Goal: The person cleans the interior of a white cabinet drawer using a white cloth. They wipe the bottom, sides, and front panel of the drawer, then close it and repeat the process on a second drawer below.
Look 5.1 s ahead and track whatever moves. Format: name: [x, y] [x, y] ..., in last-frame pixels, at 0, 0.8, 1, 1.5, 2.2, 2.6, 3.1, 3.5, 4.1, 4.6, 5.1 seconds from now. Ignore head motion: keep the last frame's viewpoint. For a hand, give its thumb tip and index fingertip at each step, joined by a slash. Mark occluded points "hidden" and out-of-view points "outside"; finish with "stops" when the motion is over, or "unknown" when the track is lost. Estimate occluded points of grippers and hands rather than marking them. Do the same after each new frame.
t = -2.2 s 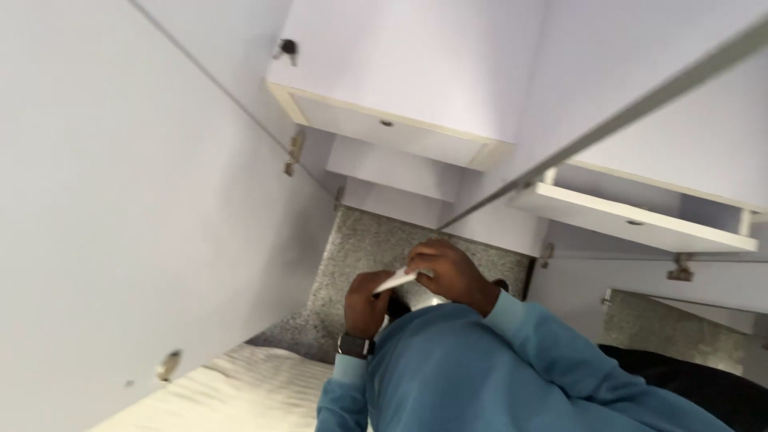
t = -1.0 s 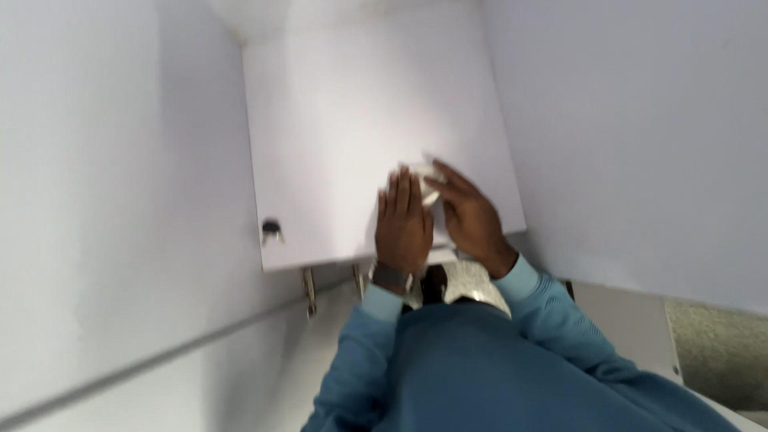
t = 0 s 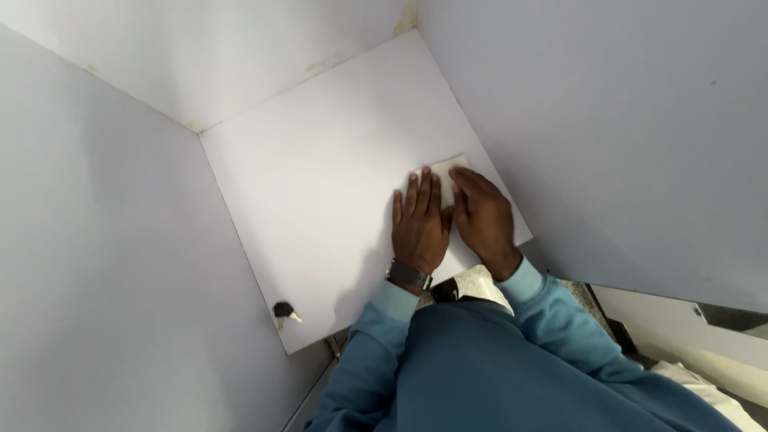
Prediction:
white cloth: [445, 179] [424, 111] [417, 98] [407, 105] [487, 163] [559, 201] [578, 223] [594, 226] [608, 216] [584, 195] [529, 180]
left hand: [449, 208]/[432, 176] [435, 139]/[415, 104] [426, 120]/[407, 91] [421, 123]/[397, 106] [476, 165]/[464, 153] [549, 207]/[523, 206] [562, 234]/[567, 225] [577, 239]/[572, 227] [582, 216]/[564, 209] [572, 221]/[559, 192] [531, 214]/[514, 186]
right hand: [457, 189]/[452, 171] [436, 108]/[432, 86] [427, 94]/[422, 72] [418, 104]/[411, 84] [499, 166]/[488, 140] [581, 188]/[581, 163] [590, 228]/[585, 195] [614, 231]/[611, 224] [633, 181]/[644, 164] [583, 234]/[576, 197] [530, 205]/[526, 179]

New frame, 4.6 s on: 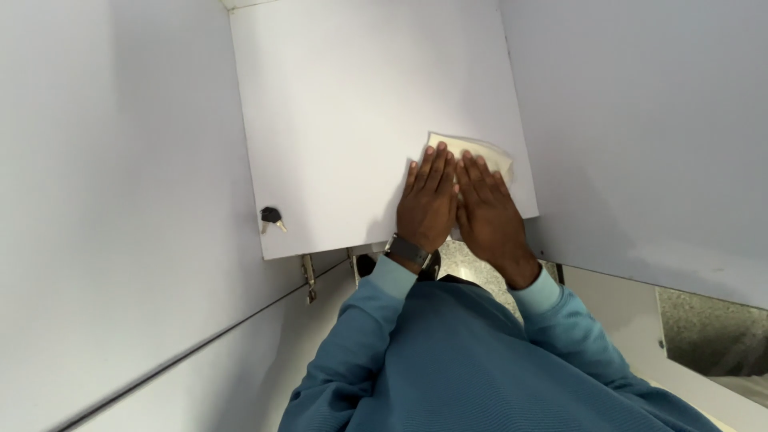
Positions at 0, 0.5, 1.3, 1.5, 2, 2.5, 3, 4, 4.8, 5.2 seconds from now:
white cloth: [469, 161] [413, 136] outside outside outside [239, 11] [352, 18] outside outside outside
left hand: [455, 185]/[450, 153] [418, 171]/[408, 138] [307, 28]/outside [302, 42]/[279, 9] [274, 34]/[250, 8] [291, 90]/[269, 69] [370, 84]/[355, 60] [310, 51]/[293, 17] outside [301, 62]/[225, 21]
right hand: [457, 200]/[460, 161] [415, 161]/[419, 132] [300, 18]/outside [293, 21]/outside [265, 19]/outside [282, 76]/[273, 38] [372, 73]/[374, 39] [301, 30]/outside outside [239, 20]/outside

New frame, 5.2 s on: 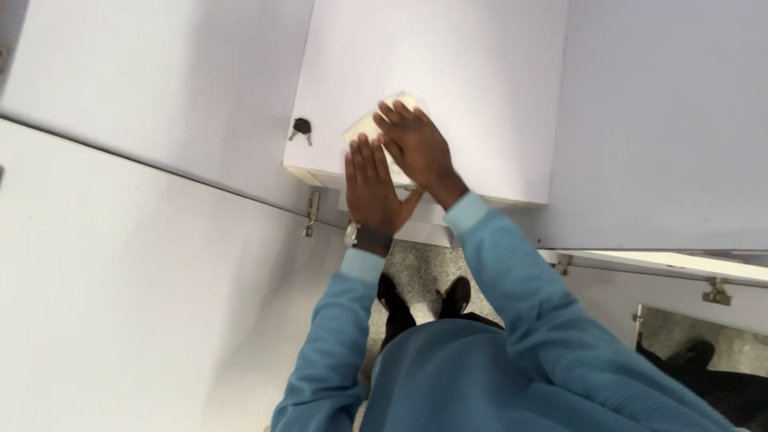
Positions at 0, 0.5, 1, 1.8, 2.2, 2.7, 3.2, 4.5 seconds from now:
white cloth: [374, 125] [438, 150] [471, 91] [510, 154] stops
bunch of black-headed keys: [301, 128] [301, 128] [300, 91] [399, 197] [414, 206] stops
left hand: [424, 180]/[370, 138] [457, 199]/[432, 151] [328, 112]/[307, 80] [413, 192]/[400, 182] [417, 196]/[420, 195] stops
right hand: [381, 138]/[376, 116] [443, 162]/[451, 134] [458, 109]/[505, 79] [419, 197]/[419, 187] [425, 204]/[424, 193] [424, 206]/[423, 195] [424, 210]/[424, 194] [424, 205]/[426, 201]

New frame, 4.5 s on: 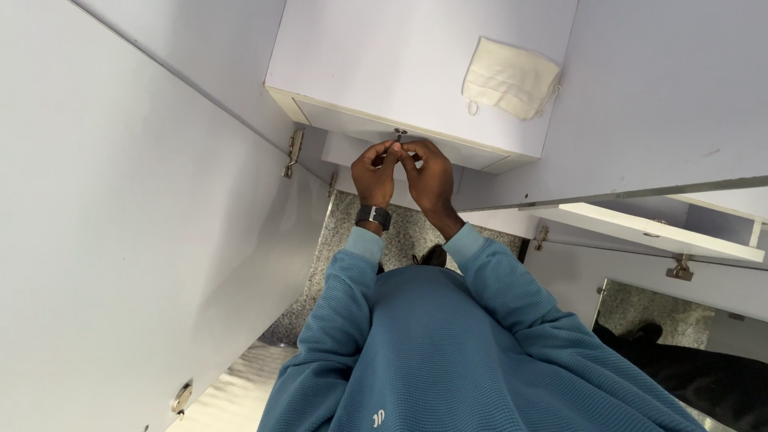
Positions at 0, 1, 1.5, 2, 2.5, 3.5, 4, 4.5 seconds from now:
bunch of black-headed keys: [398, 140] [394, 137] [400, 132] [412, 156] stops
white drawer with lock: [398, 134] [398, 134] [398, 134] [398, 134] [384, 149] [374, 147] [379, 144] [375, 155]
left hand: [397, 145]/[393, 141] [386, 137]/[393, 140] [392, 140]/[388, 130] [384, 141]/[387, 136] [310, 154]/[336, 155] [300, 148]/[335, 149] [286, 139]/[330, 149] [282, 153]/[325, 160]
right hand: [399, 152]/[402, 147] [395, 143]/[393, 143] [401, 142]/[393, 140] [427, 148]/[402, 147] [486, 160]/[470, 160] [492, 150]/[461, 153] stops

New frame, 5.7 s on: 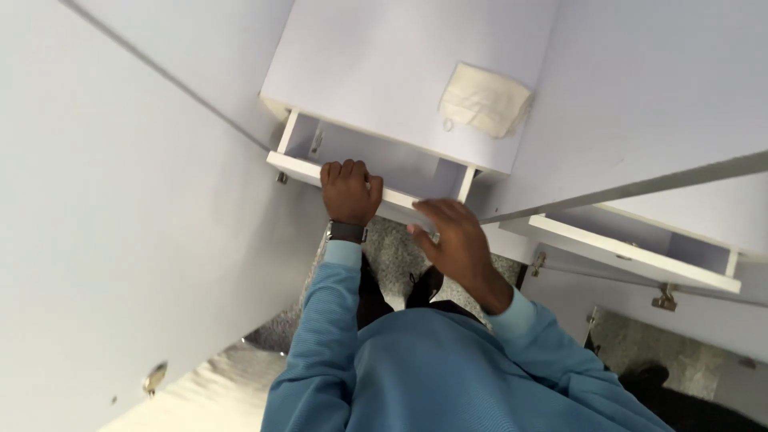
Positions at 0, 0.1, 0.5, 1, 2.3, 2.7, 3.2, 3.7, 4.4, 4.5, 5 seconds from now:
white drawer with lock: [374, 168] [375, 165] [355, 180] [330, 193] [340, 205] [349, 204] [362, 214] [351, 206] [329, 217] stops
left hand: [370, 173]/[364, 178] [369, 180]/[361, 185] [355, 225]/[338, 219] [322, 257]/[311, 266] [289, 248]/[290, 227] [305, 275]/[302, 281] [300, 288]/[299, 291] [274, 250]/[283, 237] [203, 206]/[199, 187] [212, 209]/[213, 192] [254, 233]/[254, 225]
right hand: [409, 229]/[414, 206] [410, 219]/[415, 196] [360, 251]/[366, 242] [328, 272]/[337, 266] [351, 286]/[357, 287] [348, 301]/[360, 308] [347, 310]/[353, 311] [337, 329]/[334, 312] [342, 305]/[341, 296] [340, 304]/[340, 294] [334, 299]/[328, 284]

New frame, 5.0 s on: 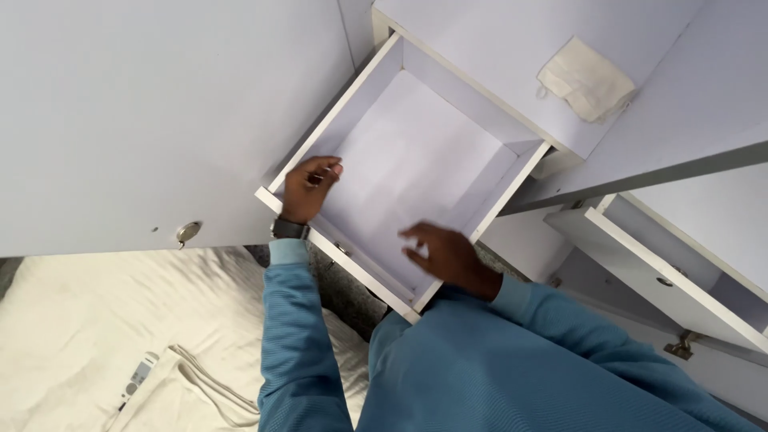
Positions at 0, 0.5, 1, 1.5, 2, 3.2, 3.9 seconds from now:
white cloth: [586, 80] [559, 90] [483, 81] [373, 51] [358, 53] [348, 54] [346, 55]
left hand: [338, 170]/[340, 162] [331, 242]/[337, 251] [330, 128]/[324, 112] [331, 135]/[315, 98] [354, 115]/[304, 96] [359, 88]/[355, 90] [352, 84]/[345, 74]
right hand: [405, 253]/[401, 238] [496, 105]/[533, 84] [475, 107]/[488, 77] [397, 63]/[376, 41] [382, 82]/[357, 51] [359, 72]/[356, 64] [347, 83]/[346, 64]

